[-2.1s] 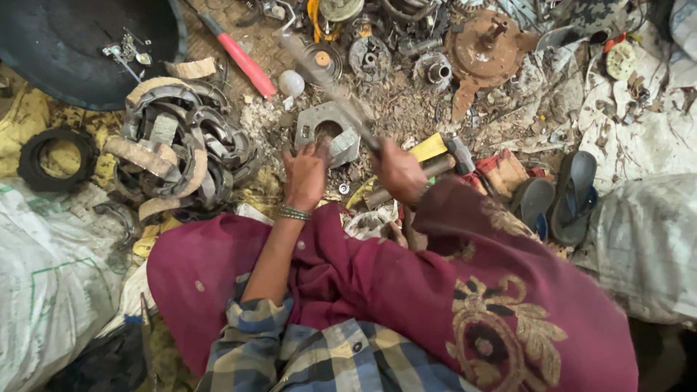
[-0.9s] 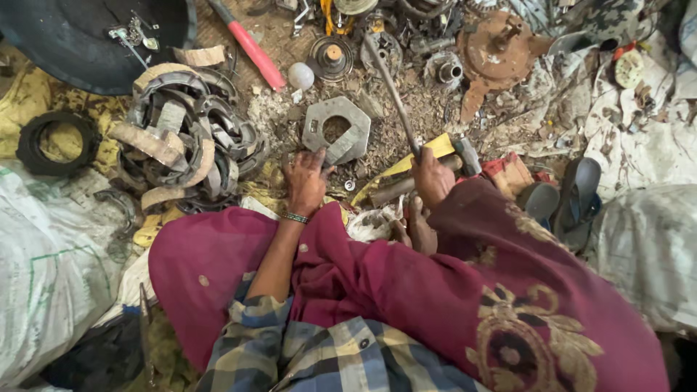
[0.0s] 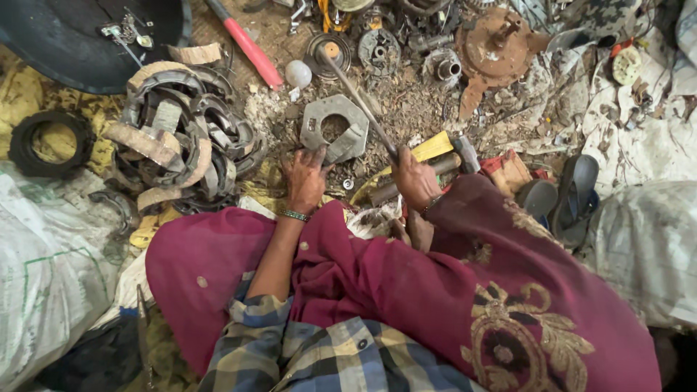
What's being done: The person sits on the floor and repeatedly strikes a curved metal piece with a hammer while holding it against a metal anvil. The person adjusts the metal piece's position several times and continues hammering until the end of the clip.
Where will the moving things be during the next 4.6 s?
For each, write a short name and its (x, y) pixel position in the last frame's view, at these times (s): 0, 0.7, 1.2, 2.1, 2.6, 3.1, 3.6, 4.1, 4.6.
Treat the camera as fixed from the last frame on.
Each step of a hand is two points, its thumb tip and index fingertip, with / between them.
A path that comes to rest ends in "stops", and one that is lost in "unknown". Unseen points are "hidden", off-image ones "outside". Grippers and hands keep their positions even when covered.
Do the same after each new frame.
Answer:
long curved blade with dark handle: (359, 103) (370, 121) (369, 132) (376, 119) (359, 118) (361, 106) (373, 81) (398, 101) (422, 119)
curved metal brake shoe: (342, 145) (345, 145) (345, 143) (350, 136) (353, 140) (354, 137) (355, 136) (351, 138) (244, 84)
left hand: (328, 169)/(324, 146) (329, 167)/(326, 149) (330, 169)/(325, 145) (341, 167)/(339, 152) (348, 167)/(345, 161) (348, 165)/(348, 160) (346, 164)/(347, 156) (345, 160)/(339, 153) (218, 124)/(217, 113)
right hand: (394, 167)/(403, 161) (395, 171)/(404, 162) (390, 165)/(398, 154) (396, 179)/(408, 172) (390, 168)/(399, 160) (388, 160)/(399, 153) (392, 150)/(402, 144) (422, 156)/(429, 148) (467, 185)/(479, 175)

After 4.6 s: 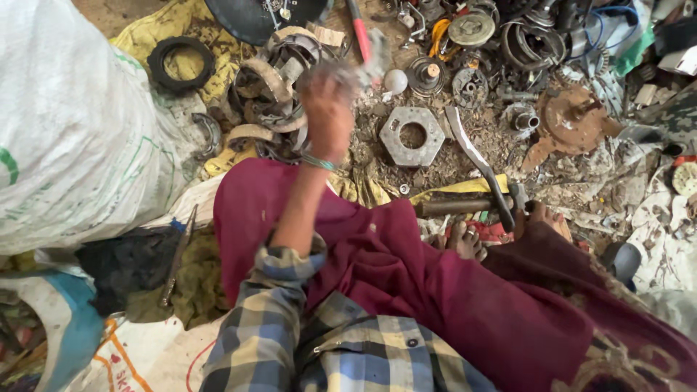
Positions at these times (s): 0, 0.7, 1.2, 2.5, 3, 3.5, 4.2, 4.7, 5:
curved metal brake shoe: (368, 65) (277, 21) stops
left hand: (348, 80)/(356, 69) (401, 193)/(400, 183) (371, 238)/(371, 236) (370, 220)/(358, 219) (393, 183)/(387, 178) (411, 123)/(404, 117) (397, 96)/(395, 91) stops
right hand: (518, 222)/(532, 217) outside/(680, 236) (650, 373)/(578, 332) (616, 336)/(558, 319) outside (560, 228)/(562, 212) (487, 23)/outside outside outside

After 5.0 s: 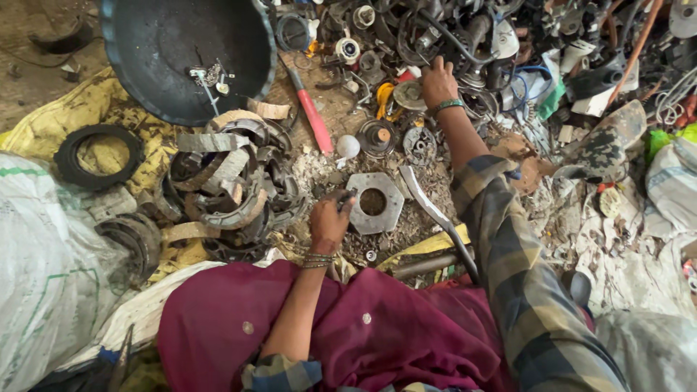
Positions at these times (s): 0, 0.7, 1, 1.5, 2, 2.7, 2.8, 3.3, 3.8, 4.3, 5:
long curved blade with dark handle: (441, 218) (441, 218) (441, 218) (441, 218) (441, 218) (441, 218) (441, 218) (441, 218) (441, 218) (441, 218) (424, 219)
dark curved metal brake shoe: hidden (429, 227) (466, 223) (454, 238) (491, 228) (456, 254) (460, 260) (454, 231) (439, 230) (395, 230) (367, 208)
thin bent white wire: hidden (482, 183) (525, 199) (569, 207) (598, 209) (598, 209) (598, 209) (598, 209) (598, 209) hidden hidden
left hand: (352, 199)/(346, 194) (350, 224)/(342, 218) (378, 242)/(371, 232) (459, 254)/(451, 241) (428, 212)/(409, 186) (482, 279)/(490, 239) (480, 285)/(480, 251) (457, 247)/(455, 251) (455, 245)/(443, 235) (414, 253)/(403, 247) (373, 234)/(366, 215)
right hand: (423, 85)/(424, 76) (438, 239)/(448, 227) (502, 230)/(495, 234) (498, 238)/(492, 246) (531, 233)/(535, 229) (506, 238)/(494, 241) (499, 238)/(490, 245) (519, 236)/(497, 224) (483, 247)/(468, 234) (420, 253)/(415, 244) (444, 249)/(455, 247)

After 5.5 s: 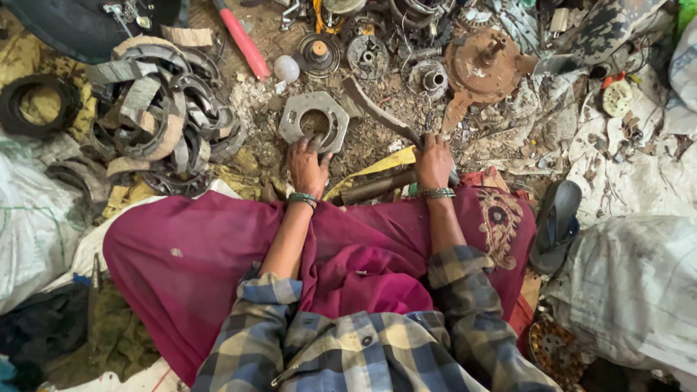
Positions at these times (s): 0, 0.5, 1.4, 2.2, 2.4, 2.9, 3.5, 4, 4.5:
long curved blade with dark handle: (397, 125) (396, 98) stops
wooden-handled hammer: (390, 183) (390, 183) (413, 185) (408, 166) (399, 159) (402, 154) (449, 137) (367, 146) (377, 139)
dark curved metal brake shoe: (331, 128) (332, 132) (332, 132) (332, 132) (332, 132) (332, 132) (328, 114) (334, 114) (336, 115)
left hand: (330, 156)/(320, 137) (363, 170)/(366, 157) (392, 205)/(375, 195) (387, 215)/(373, 206) (384, 206)/(367, 198) (383, 199)/(368, 178) (328, 142)/(321, 127) (331, 139)/(321, 133) (332, 144)/(324, 132)
right hand: (416, 153)/(427, 144) (442, 130)/(453, 119) (434, 159)/(433, 162) (403, 161)/(398, 159) (386, 163)/(388, 156) (389, 151)/(393, 149) (425, 144)/(427, 132) (353, 147)/(359, 147) (363, 144)/(367, 150)

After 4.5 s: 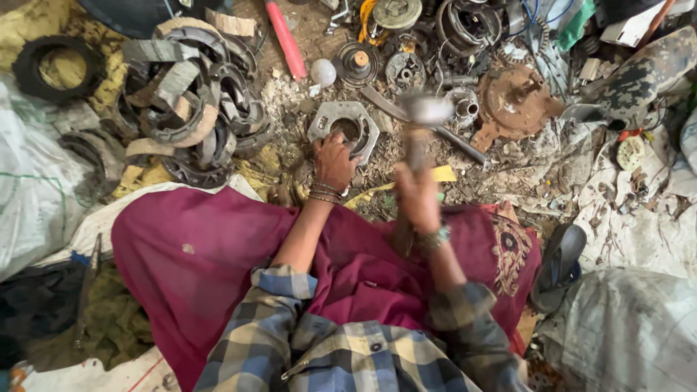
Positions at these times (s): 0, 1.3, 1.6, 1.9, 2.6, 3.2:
wooden-handled hammer: (414, 163) (498, 158) (406, 181) (498, 156) (495, 173) (411, 186)
right hand: (397, 165)/(398, 171) (472, 178)/(470, 163) (396, 172)/(398, 176) (484, 180)/(480, 164) (480, 191)/(474, 177) (407, 190)/(409, 192)

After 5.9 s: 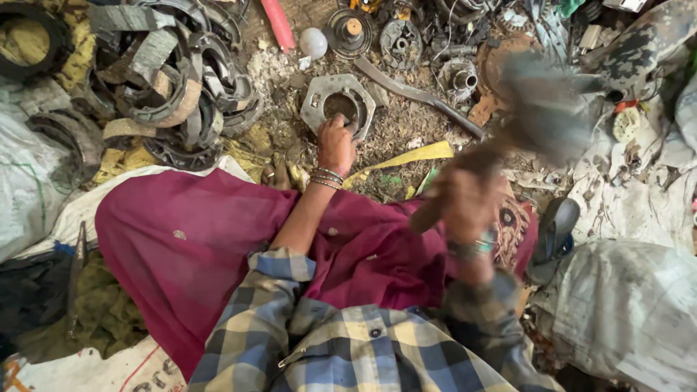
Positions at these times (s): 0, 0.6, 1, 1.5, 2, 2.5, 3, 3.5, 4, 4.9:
wooden-handled hammer: (485, 161) (540, 163) (399, 174) (579, 186) (410, 170) (464, 174) (472, 192) (462, 192) (468, 178) (425, 181)
dark curved metal brake shoe: (359, 105) (359, 100) (359, 105) (360, 100) (354, 102) (361, 123) (361, 157) (351, 153) (362, 125) (357, 108)
left hand: (357, 140)/(355, 128) (356, 136)/(357, 122) (351, 136)/(351, 133) (352, 132)/(353, 131) (353, 134)/(348, 118) (346, 159)/(342, 137) (324, 177)/(314, 154) (328, 180)/(319, 159) (353, 166)/(347, 146) (347, 140)/(345, 119)
right hand: (462, 171)/(472, 162) (498, 178)/(503, 156) (390, 168)/(394, 170) (472, 180)/(473, 164) (416, 157)/(402, 164) (537, 188)/(515, 178) (520, 201)/(523, 176) (513, 208)/(519, 196) (508, 216)/(514, 199) (418, 202)/(436, 189)

